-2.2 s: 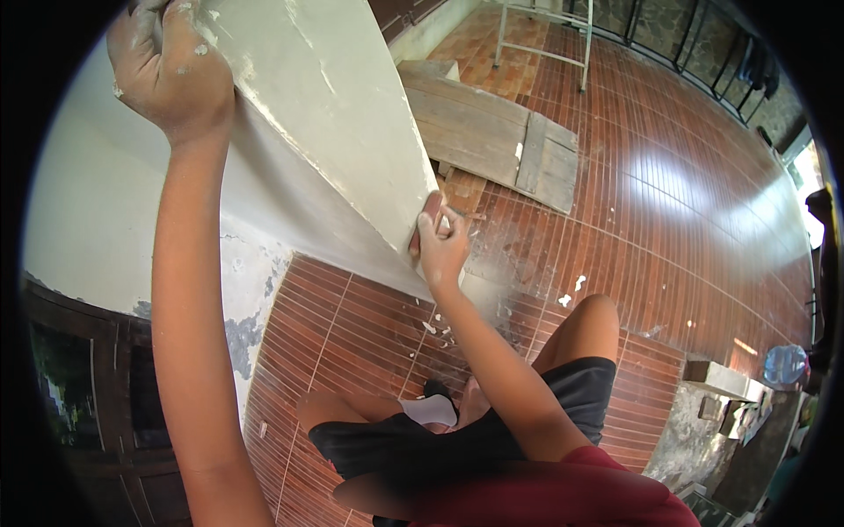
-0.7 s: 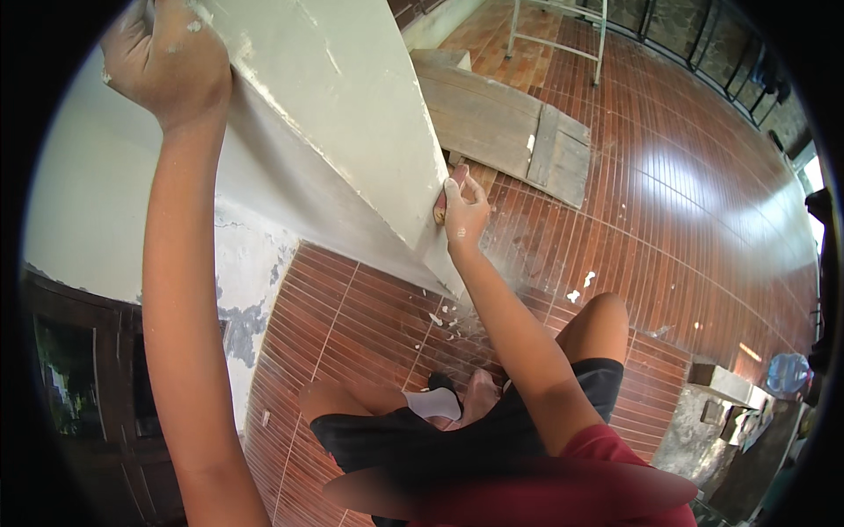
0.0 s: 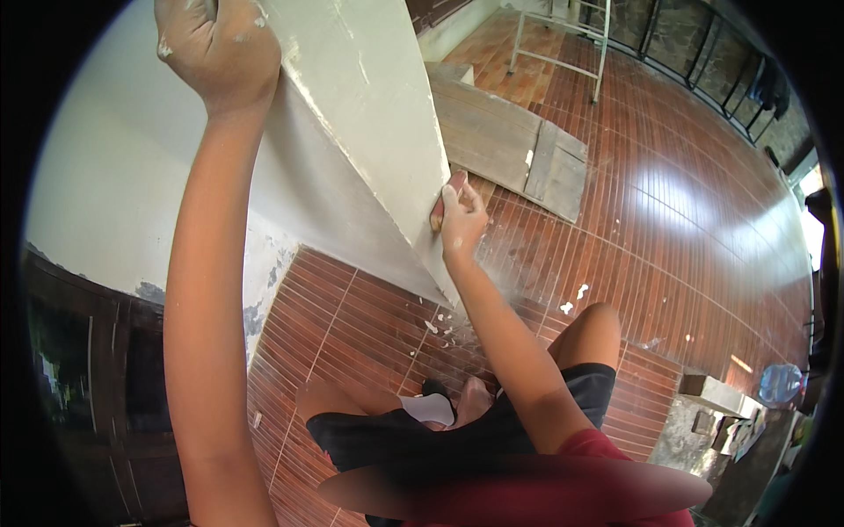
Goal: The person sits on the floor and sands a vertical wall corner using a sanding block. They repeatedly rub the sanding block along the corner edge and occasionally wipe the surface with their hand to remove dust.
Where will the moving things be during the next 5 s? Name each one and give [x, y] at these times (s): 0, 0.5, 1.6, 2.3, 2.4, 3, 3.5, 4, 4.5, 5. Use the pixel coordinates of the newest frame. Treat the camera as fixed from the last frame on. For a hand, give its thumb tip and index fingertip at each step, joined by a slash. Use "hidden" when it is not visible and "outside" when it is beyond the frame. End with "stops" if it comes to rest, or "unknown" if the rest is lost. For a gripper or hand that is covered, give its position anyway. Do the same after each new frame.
reddish-brown sanding block: [448, 199] [432, 216] [427, 224] [428, 209] [435, 201] [437, 197] [423, 203] [458, 168] [489, 326] [521, 325]
left hand: outside outside outside outside outside outside outside outside [277, 1]/outside [436, 237]/[440, 193]
right hand: [441, 200]/[456, 194] [435, 203]/[452, 198] [433, 207]/[450, 199] [431, 197]/[441, 194] [434, 194]/[443, 191] [437, 187]/[454, 178] [426, 185]/[444, 178] [462, 160]/[473, 164] [491, 319]/[499, 319] [519, 315]/[529, 313]

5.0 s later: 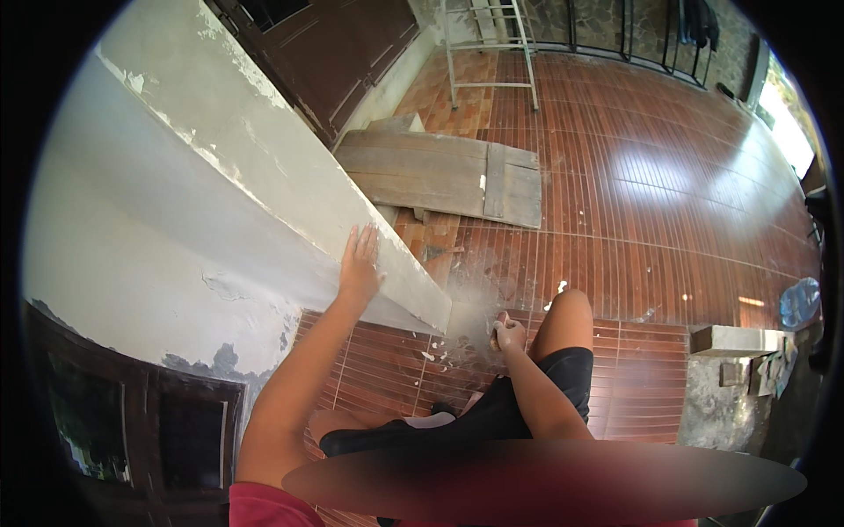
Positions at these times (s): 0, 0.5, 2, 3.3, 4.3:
reddish-brown sanding block: [498, 331] [497, 327] [456, 368] stops
left hand: [387, 269]/[381, 234] [395, 260]/[384, 222] [394, 256]/[393, 234] [386, 227]/[386, 205] [375, 205]/[369, 180]
right hand: [493, 321]/[504, 319] [493, 321]/[504, 316] [453, 357]/[453, 359] stops

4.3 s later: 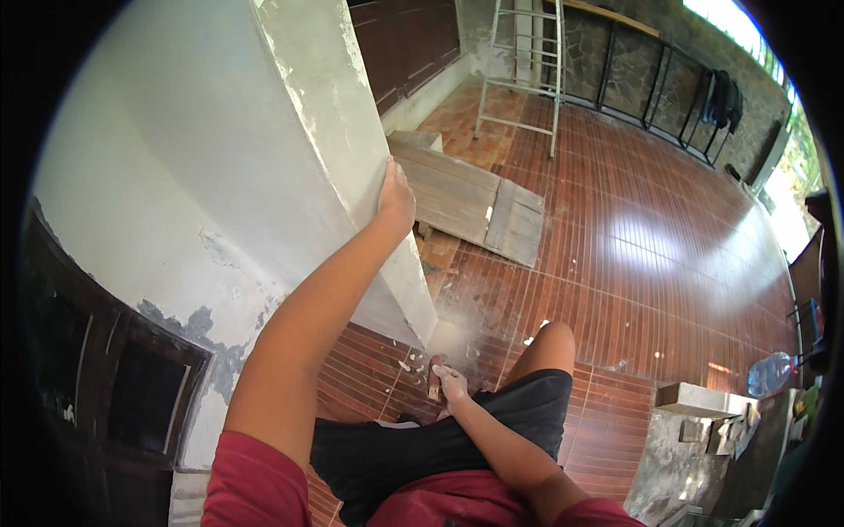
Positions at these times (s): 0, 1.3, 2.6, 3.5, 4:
left hand: [406, 204]/[404, 181] [406, 256]/[410, 235] [418, 243]/[412, 212] [404, 276]/[408, 249] [420, 307]/[420, 285]

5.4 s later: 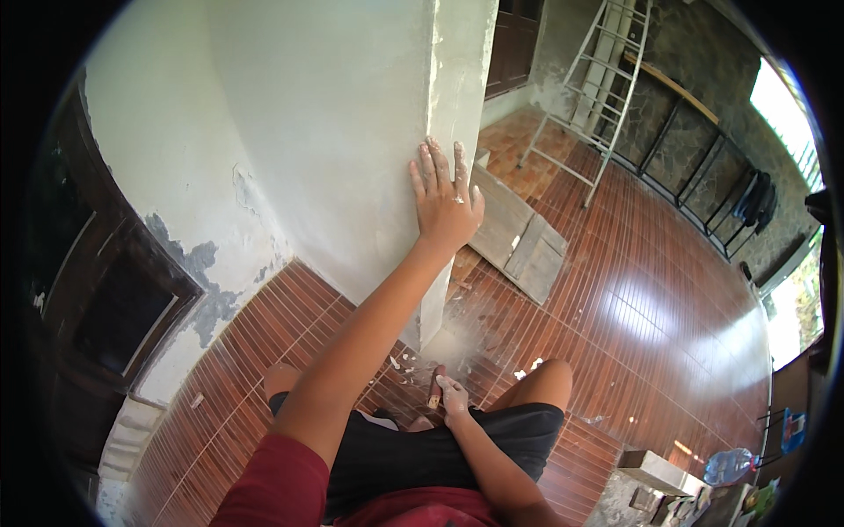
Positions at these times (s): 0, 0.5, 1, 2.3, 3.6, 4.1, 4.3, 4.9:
reddish-brown sanding block: [435, 387] [435, 390] [435, 342] [474, 244] [473, 217] [459, 228] [466, 219] [467, 218]
left hand: [475, 188]/[448, 141] [481, 193]/[457, 142] [396, 372]/[394, 361] [419, 363]/[415, 358] [407, 375]/[403, 372] [374, 116]/[330, 80] [441, 57]/[391, 9] [435, 59]/[411, 18]
right hand: [439, 376]/[438, 377] [437, 380]/[436, 381] [437, 333]/[449, 332] [480, 217]/[473, 221] [477, 202]/[482, 198] [467, 213]/[479, 212] stops

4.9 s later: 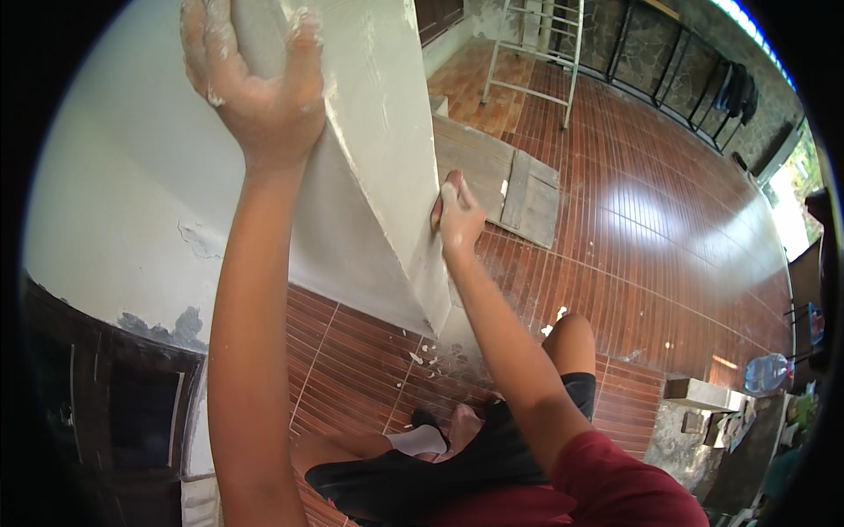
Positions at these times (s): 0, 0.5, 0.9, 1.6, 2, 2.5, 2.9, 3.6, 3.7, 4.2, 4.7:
reddish-brown sanding block: [446, 200] [443, 197] [451, 178] [453, 158] [449, 162] [444, 158] [448, 132] [447, 146] [442, 157] [439, 171] [445, 195]
left hand: [307, 17]/outside [330, 24]/outside [340, 17]/outside [340, 16]/outside [341, 19]/outside [337, 18]/outside [338, 20]/outside [326, 25]/outside [320, 25]/outside [311, 29]/outside [298, 32]/outside
right hand: [442, 193]/[456, 184] [445, 172]/[458, 165] [455, 149]/[461, 141] [455, 132]/[462, 125] [450, 149]/[455, 143] [446, 131]/[454, 123] [444, 117]/[454, 110] [444, 131]/[451, 124] [447, 134]/[455, 125] [443, 157]/[455, 147] [443, 187]/[452, 185]

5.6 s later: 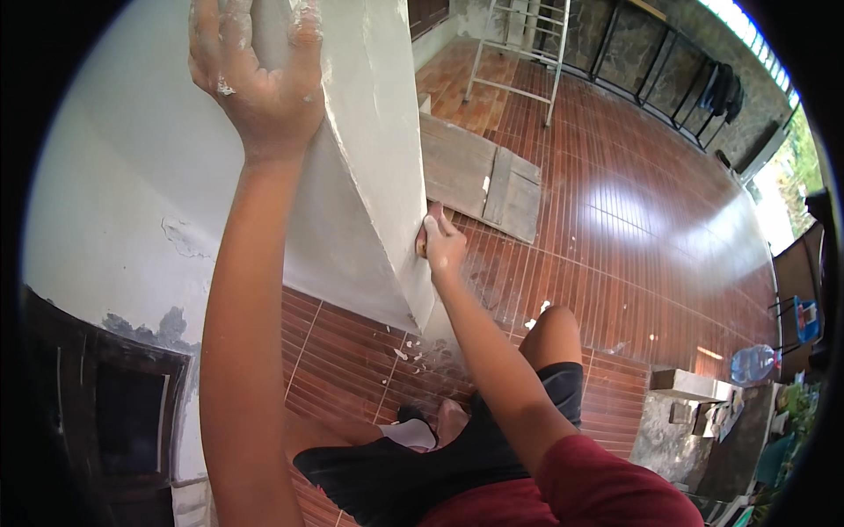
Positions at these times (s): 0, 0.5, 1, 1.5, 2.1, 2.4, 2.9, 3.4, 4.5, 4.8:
reddish-brown sanding block: [427, 231] [421, 253] [430, 260] [429, 205] [431, 205] [432, 207] [426, 221] [425, 232] stops
right hand: [428, 220]/[428, 218] [426, 241]/[432, 238] [434, 246]/[436, 246] [427, 195]/[433, 188] [428, 197]/[433, 191] [433, 199]/[436, 193] [430, 212]/[436, 205] [428, 226]/[436, 217] stops

